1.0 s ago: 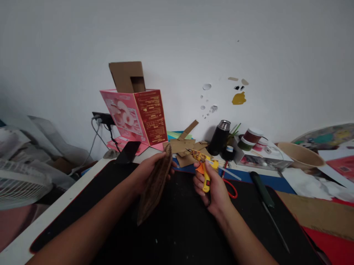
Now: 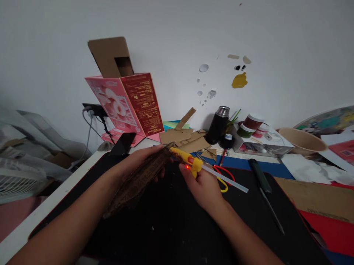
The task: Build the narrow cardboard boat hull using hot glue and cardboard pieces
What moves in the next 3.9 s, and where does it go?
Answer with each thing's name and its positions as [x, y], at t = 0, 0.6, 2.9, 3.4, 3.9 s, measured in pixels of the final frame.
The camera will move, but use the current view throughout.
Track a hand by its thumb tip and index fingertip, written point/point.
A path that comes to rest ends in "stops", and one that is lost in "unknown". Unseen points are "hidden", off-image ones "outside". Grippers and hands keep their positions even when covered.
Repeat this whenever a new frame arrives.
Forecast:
yellow hot glue gun: [188, 160] [184, 164] [194, 158] [198, 154] [196, 155]
left hand: [166, 146]/[173, 162] [164, 149]/[170, 143] unknown
right hand: [181, 164]/[179, 168] [180, 169]/[179, 166] [185, 162]/[185, 172] [190, 152]/[194, 173] [187, 154]/[194, 174]

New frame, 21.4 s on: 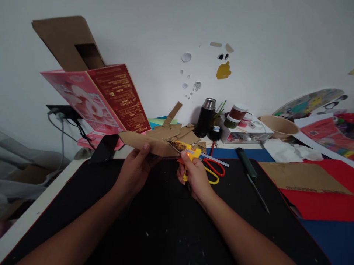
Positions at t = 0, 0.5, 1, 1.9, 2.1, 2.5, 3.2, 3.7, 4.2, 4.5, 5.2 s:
narrow cardboard boat hull: [150, 144] [157, 165] [166, 190] [166, 183] [164, 179] [169, 182] [161, 171] [159, 170] [150, 154] [127, 136] [142, 149]
yellow hot glue gun: [190, 152] [197, 151] [196, 153] [195, 153] [194, 153] [196, 152] [199, 141] [187, 145] [189, 144] [166, 162] [156, 177]
right hand: [182, 150]/[182, 174] [190, 144]/[182, 159] [188, 146]/[180, 163] [185, 148]/[182, 161] [185, 148]/[183, 161] [186, 148]/[187, 162] [197, 140]/[187, 149] [187, 146]/[182, 162] [188, 146]/[183, 164] [165, 169]/[168, 168] [164, 183]/[165, 173]

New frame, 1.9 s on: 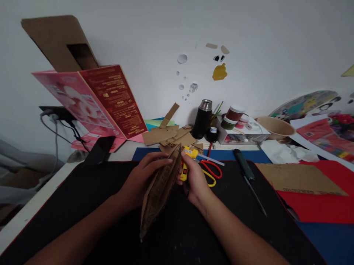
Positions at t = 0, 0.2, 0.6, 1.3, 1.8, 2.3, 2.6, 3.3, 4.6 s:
narrow cardboard boat hull: [161, 187] [158, 182] [164, 185] [156, 174] [154, 173] [145, 157] [121, 138] [136, 151] [154, 166]
yellow hot glue gun: [188, 156] [187, 156] [189, 156] [190, 145] [178, 149] [179, 147] [158, 166] [149, 181] [154, 191]
left hand: [163, 175]/[171, 162] [163, 171]/[171, 159] [163, 160]/[168, 153] [162, 162]/[165, 150] [161, 158]/[162, 146] [148, 146]/[148, 138] [124, 129]/[124, 125] [138, 140]/[138, 132] [157, 155]/[158, 144]
right hand: [181, 150]/[178, 163] [181, 150]/[179, 163] [182, 150]/[183, 164] [193, 142]/[183, 151] [183, 148]/[177, 164] [183, 148]/[178, 167] [160, 172]/[164, 171] [160, 186]/[161, 175] [163, 166]/[163, 165]

